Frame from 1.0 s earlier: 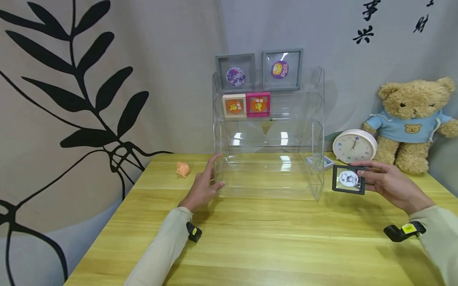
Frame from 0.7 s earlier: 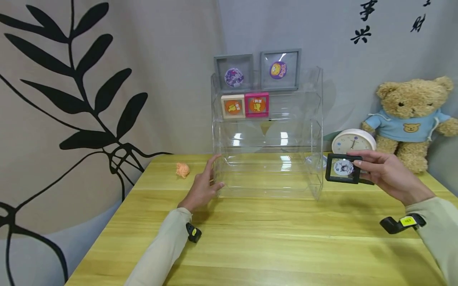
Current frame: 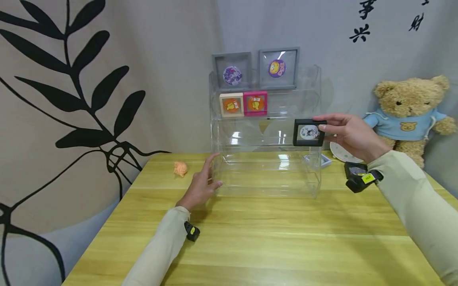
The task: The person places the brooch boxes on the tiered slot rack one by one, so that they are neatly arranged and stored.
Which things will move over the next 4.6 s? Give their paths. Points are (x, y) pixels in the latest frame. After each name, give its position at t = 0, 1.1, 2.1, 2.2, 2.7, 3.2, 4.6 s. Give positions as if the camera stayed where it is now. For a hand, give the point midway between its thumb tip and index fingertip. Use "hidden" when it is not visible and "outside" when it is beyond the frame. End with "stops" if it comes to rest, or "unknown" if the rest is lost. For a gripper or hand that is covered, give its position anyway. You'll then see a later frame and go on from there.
black box with white brooch: (309, 133) (283, 97) (279, 103) stops
right hand: (310, 122) (279, 88) (279, 96) (279, 96) (282, 97) (321, 112) (351, 178)

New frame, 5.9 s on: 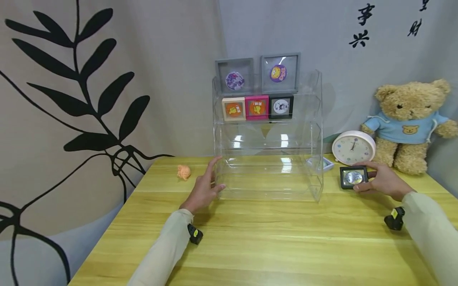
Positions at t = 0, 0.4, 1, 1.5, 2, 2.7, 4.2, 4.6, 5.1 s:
black box with blue-yellow brooch: (354, 177) (352, 169) (348, 147) (312, 134) (285, 128) (274, 132) (249, 134) stops
right hand: (347, 178) (349, 165) (352, 136) (313, 126) (283, 121) (273, 128) (295, 146) (324, 144) (315, 158)

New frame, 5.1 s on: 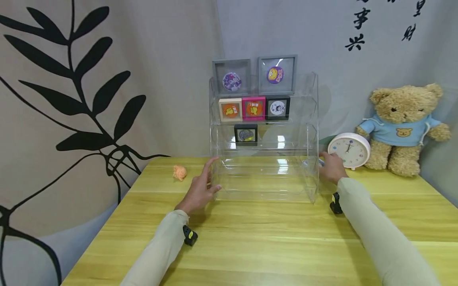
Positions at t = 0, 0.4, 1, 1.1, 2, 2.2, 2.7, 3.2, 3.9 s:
lavender box with green brooch: (315, 165) (314, 164) (315, 163) (318, 161) (331, 154) (335, 151) (342, 133) (310, 125) (278, 128)
right hand: (311, 160) (310, 162) (313, 162) (313, 161) (329, 151) (336, 146) (343, 129) (312, 120) (280, 124)

